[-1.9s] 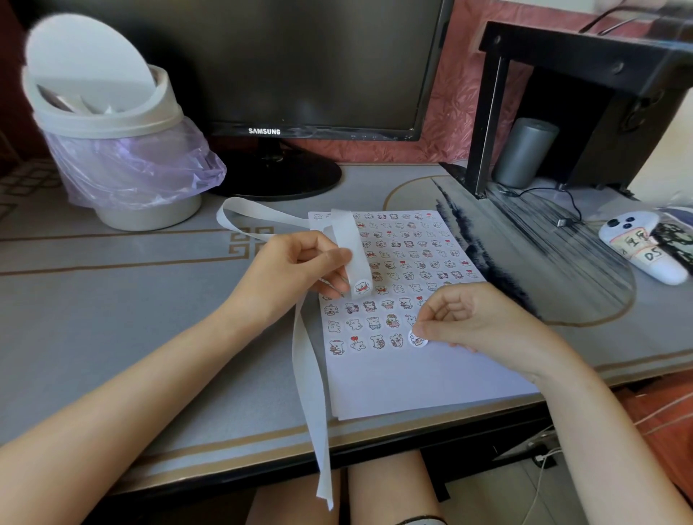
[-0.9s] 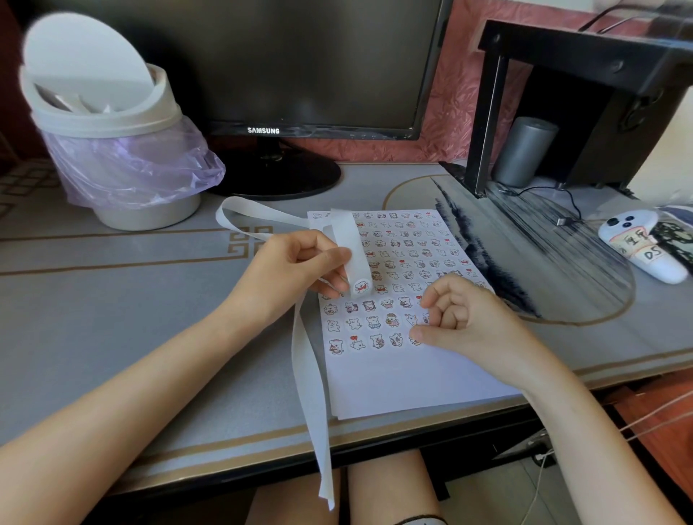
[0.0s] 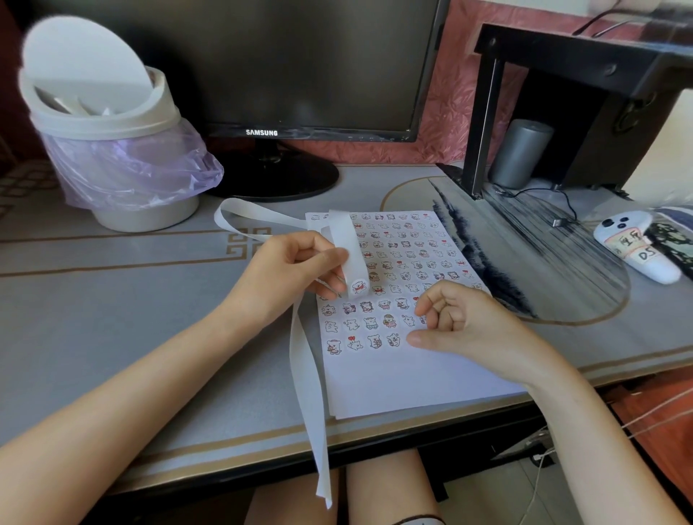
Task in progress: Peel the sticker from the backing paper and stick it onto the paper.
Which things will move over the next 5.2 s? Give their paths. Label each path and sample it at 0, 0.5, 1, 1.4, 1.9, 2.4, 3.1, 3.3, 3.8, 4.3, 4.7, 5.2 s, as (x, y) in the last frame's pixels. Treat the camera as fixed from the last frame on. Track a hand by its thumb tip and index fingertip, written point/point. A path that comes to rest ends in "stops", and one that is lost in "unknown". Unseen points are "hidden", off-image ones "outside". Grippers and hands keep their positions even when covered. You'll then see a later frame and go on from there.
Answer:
small cartoon sticker with red bow: (358, 286) (358, 285) (353, 277) (357, 269) (360, 271) (360, 273) (434, 325) (433, 333) stops
left hand: (343, 254)/(342, 270) (343, 251)/(342, 268) (338, 242)/(336, 258) (336, 229)/(345, 258) (353, 257)/(357, 269) (351, 254)/(348, 273) stops
right hand: (404, 343)/(413, 316) (407, 336)/(415, 317) (382, 267)/(388, 259) (358, 271)/(360, 258) (360, 270)/(363, 261) (363, 276)/(365, 273) (427, 321)/(433, 320) (424, 328)/(430, 326) (423, 331)/(429, 327) (421, 334)/(428, 330) (421, 336)/(433, 333) (426, 323)/(437, 317)

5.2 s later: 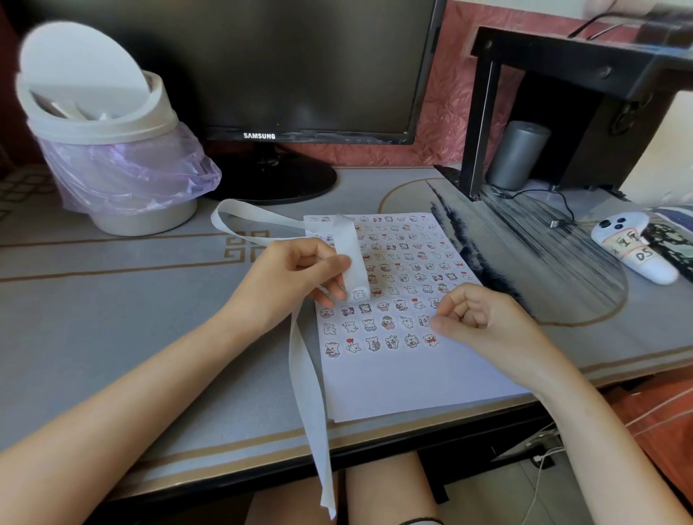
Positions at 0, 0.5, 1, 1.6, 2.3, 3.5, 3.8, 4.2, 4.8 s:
small cartoon sticker: (360, 293) (359, 294) (356, 288) (361, 274) (363, 279) (451, 332) stops
left hand: (346, 259)/(346, 278) (347, 259)/(347, 277) (343, 253)/(340, 273) (341, 237)/(351, 267) (355, 264)/(358, 275) (348, 262)/(348, 279) stops
right hand: (424, 326)/(436, 319) (420, 342)/(433, 320) (422, 290)/(427, 288) (365, 274)/(365, 260) (365, 279)/(365, 269) (444, 325)/(446, 324) (442, 328)/(444, 326) (441, 328)/(445, 327) (437, 332)/(446, 321)

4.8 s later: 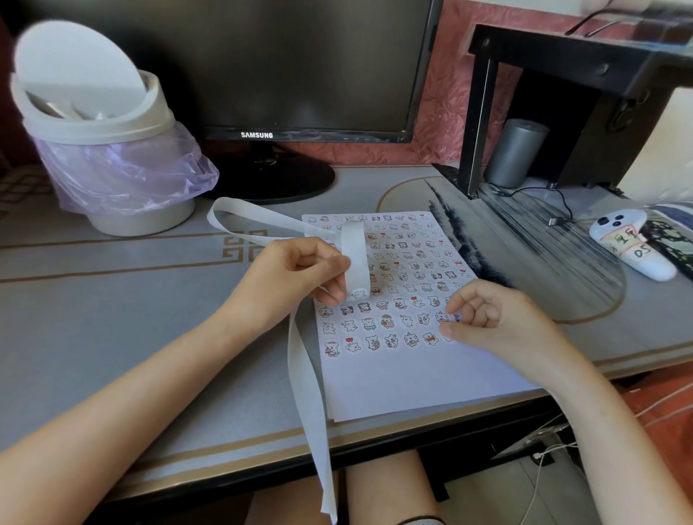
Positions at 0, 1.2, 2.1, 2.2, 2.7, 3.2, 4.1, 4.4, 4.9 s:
long white backing paper strip: (353, 244) (353, 243) (342, 234) (345, 232) (345, 230) (356, 240) (353, 252) stops
small cartoon sticker: (358, 293) (360, 292) (353, 279) (356, 277) (360, 277) (364, 289) (467, 331) stops
small cartoon sticker: hidden hidden hidden hidden (364, 296) (360, 301) (355, 308) stops
left hand: (346, 261)/(347, 277) (347, 259)/(348, 276) (336, 242)/(340, 262) (337, 240)/(344, 266) (353, 264)/(352, 277) (357, 271)/(353, 285) (349, 278)/(345, 291) stops
right hand: (436, 331)/(445, 319) (438, 330)/(442, 315) (353, 280)/(353, 268) (359, 276)/(357, 262) (362, 276)/(361, 266) (365, 291)/(366, 289) (458, 322)/(462, 323) stops

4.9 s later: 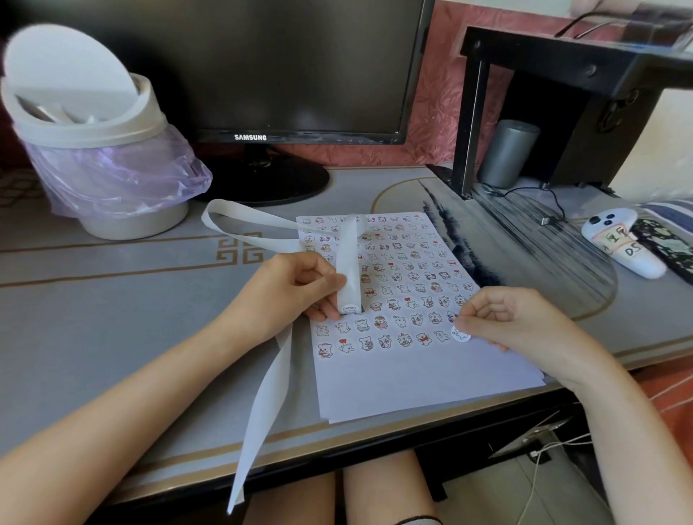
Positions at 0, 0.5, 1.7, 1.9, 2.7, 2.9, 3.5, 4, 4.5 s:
long white backing paper strip: (348, 254) (348, 254) (348, 255) (348, 254) (340, 243) (336, 238) (340, 234) (333, 236) (352, 236)
small cartoon sticker: (350, 308) (349, 309) (348, 310) (349, 311) (348, 292) (347, 284) (352, 277) (358, 277) (360, 284)
left hand: (344, 278)/(339, 292) (344, 279)/(340, 292) (342, 280)/(338, 294) (343, 279)/(339, 294) (337, 260)/(333, 274) (332, 252)/(329, 267) (336, 244)/(343, 269) (351, 271)/(354, 278) (351, 271)/(353, 280)
right hand: (451, 324)/(457, 322) (449, 325)/(456, 325) (450, 323)/(460, 319) (455, 321)/(462, 318) (454, 307)/(457, 301) (410, 276)/(412, 271) (357, 281)/(354, 266) (360, 278)/(356, 265) (362, 286)/(363, 280)

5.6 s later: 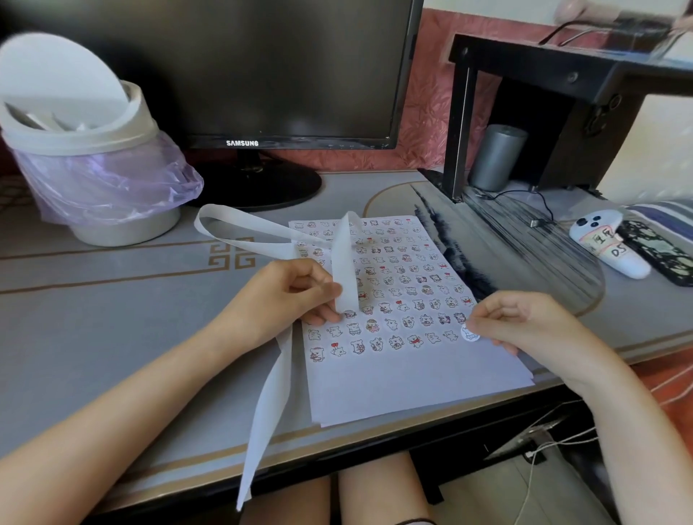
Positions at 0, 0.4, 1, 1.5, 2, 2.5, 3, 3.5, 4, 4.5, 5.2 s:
long white backing paper strip: (342, 255) (342, 256) (342, 256) (342, 257) (342, 256) (340, 255) (327, 241) (329, 241) (318, 242) (329, 246) (330, 249)
left hand: (338, 287)/(334, 298) (339, 287)/(336, 298) (339, 287)/(336, 298) (337, 289)/(335, 299) (337, 288)/(334, 297) (337, 284)/(333, 297) (323, 254)/(321, 268) (326, 249)/(329, 272) (343, 270)/(343, 284) (344, 276)/(340, 285) (344, 279)/(340, 292)
right hand: (464, 325)/(468, 325) (464, 326)/(468, 324) (460, 327)/(466, 326) (463, 327)/(468, 311) (459, 322)/(465, 311) (469, 320)/(466, 308) (376, 280)/(378, 272) (348, 287)/(349, 273) (350, 286)/(350, 271) (352, 289)/(352, 281) (351, 289)/(355, 287)

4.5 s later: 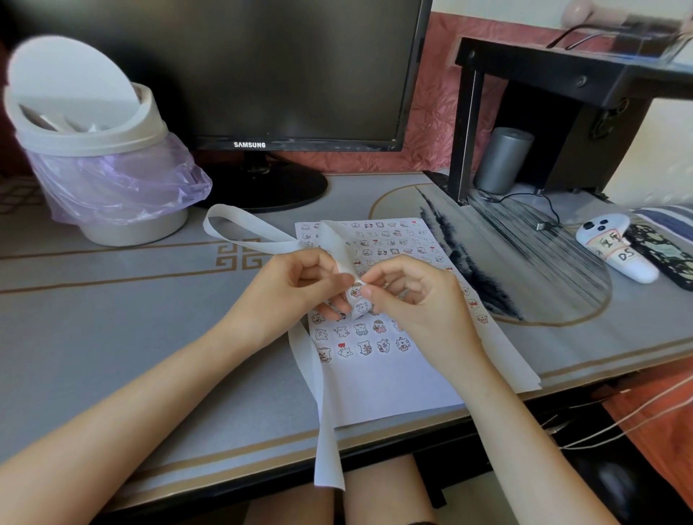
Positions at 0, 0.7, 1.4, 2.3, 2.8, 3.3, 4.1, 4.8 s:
long white backing paper strip: (337, 248) (338, 251) (338, 259) (340, 263) (339, 263) (339, 264) (338, 264) (335, 251)
small cartoon sticker: (356, 292) (356, 293) (420, 301) (493, 332) stops
left hand: (352, 278)/(348, 287) (352, 281)/(348, 294) (347, 286)/(344, 302) (347, 291)/(344, 306) (347, 293)/(343, 307) (349, 294)/(344, 309) (348, 293)/(343, 309) (330, 257)/(327, 276)
right hand: (359, 291)/(360, 282) (359, 291)/(363, 289) (420, 300)/(426, 298) (482, 323)/(488, 327) (480, 327)/(488, 329) (482, 329)/(493, 319) (483, 325)/(489, 319) (350, 287)/(352, 272)

